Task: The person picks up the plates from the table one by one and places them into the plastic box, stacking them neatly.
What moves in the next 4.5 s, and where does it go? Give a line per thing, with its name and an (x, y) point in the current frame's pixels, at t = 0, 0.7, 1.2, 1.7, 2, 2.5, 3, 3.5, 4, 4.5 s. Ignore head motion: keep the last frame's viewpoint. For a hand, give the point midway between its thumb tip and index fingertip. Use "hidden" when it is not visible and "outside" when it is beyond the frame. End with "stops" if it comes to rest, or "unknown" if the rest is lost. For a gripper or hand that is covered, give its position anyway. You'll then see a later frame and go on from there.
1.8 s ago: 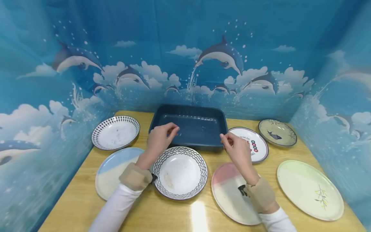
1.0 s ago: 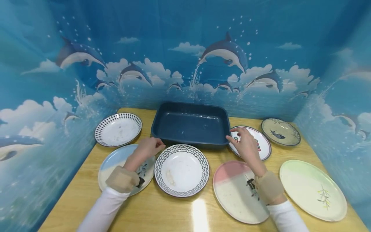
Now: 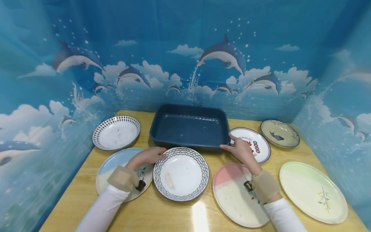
white bowl with black wavy rim pattern: (181, 173) (181, 173) (181, 170) (186, 151) (189, 146) (193, 144) (196, 129) (193, 120) (188, 124) (186, 127)
left hand: (166, 156) (164, 156) (164, 154) (165, 139) (168, 135) (171, 134) (168, 118) (161, 125) (160, 129) (160, 129)
right hand: (225, 139) (225, 139) (226, 139) (217, 135) (215, 141) (217, 141) (220, 128) (215, 119) (209, 124) (206, 127)

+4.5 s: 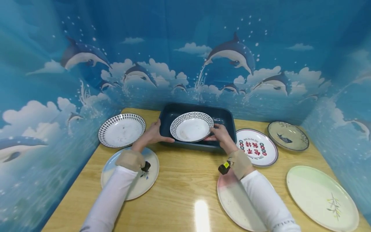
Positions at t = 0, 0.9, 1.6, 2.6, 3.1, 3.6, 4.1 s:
white bowl with black wavy rim pattern: (192, 127) (187, 125) (184, 126) stops
right hand: (211, 127) (206, 127) (202, 129) (201, 129) (209, 125) (242, 129) (268, 160)

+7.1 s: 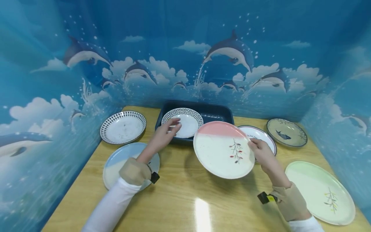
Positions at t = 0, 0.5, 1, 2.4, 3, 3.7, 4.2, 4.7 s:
pink and cream plate with sprig: (224, 150) (208, 150) (202, 147) (183, 115) (181, 120) stops
left hand: (180, 122) (183, 141) (177, 140) (163, 117) (163, 121) (165, 122) (165, 123) (165, 127)
right hand: (250, 141) (230, 139) (225, 135) (229, 133) stops

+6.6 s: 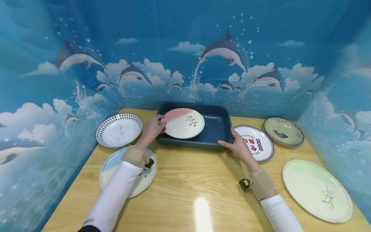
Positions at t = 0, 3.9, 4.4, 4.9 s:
green and cream plate with sprig: (317, 192) hidden hidden (264, 144)
left hand: (165, 119) (162, 127) (163, 127) (168, 121)

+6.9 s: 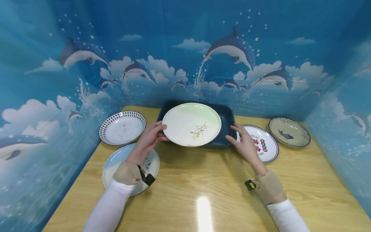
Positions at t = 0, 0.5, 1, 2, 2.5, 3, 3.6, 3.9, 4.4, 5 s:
green and cream plate with sprig: (192, 124) (185, 116) (185, 118) stops
left hand: (167, 122) (165, 117) (168, 121) (167, 121) (166, 123) (166, 128) (165, 127) (166, 126) (155, 117) (110, 141)

